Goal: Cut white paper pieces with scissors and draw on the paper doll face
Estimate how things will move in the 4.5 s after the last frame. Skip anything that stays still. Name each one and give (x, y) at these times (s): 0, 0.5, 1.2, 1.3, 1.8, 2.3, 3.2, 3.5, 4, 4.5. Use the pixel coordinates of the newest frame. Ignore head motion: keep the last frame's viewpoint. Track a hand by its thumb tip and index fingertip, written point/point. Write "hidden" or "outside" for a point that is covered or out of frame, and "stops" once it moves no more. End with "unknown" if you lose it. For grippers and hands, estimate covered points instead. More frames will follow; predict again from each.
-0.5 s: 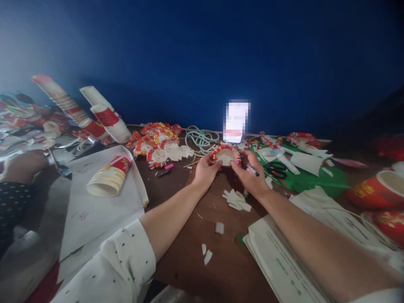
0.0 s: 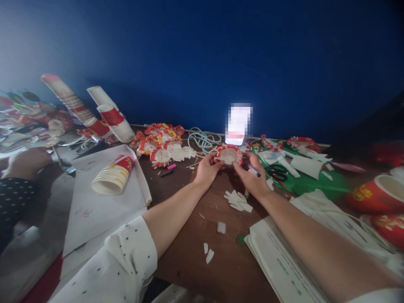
white paper doll body cutout: (238, 201) (238, 201) (238, 201) (238, 201) (238, 201) (238, 201) (238, 201) (238, 201) (238, 201) (229, 192)
left hand: (225, 161)/(222, 153) (223, 159)/(219, 155) (223, 159)/(218, 155) (224, 160)/(219, 156) (227, 162)/(223, 157) (227, 163)/(224, 159) (220, 161)/(218, 157) (217, 159)/(215, 156) stops
right hand: (234, 162)/(240, 155) (238, 160)/(244, 152) (239, 161)/(245, 151) (237, 162)/(244, 152) (236, 162)/(242, 155) (236, 164)/(241, 156) (244, 158)/(250, 148) (254, 162)/(248, 157) (247, 196)/(242, 190) (245, 193)/(239, 191)

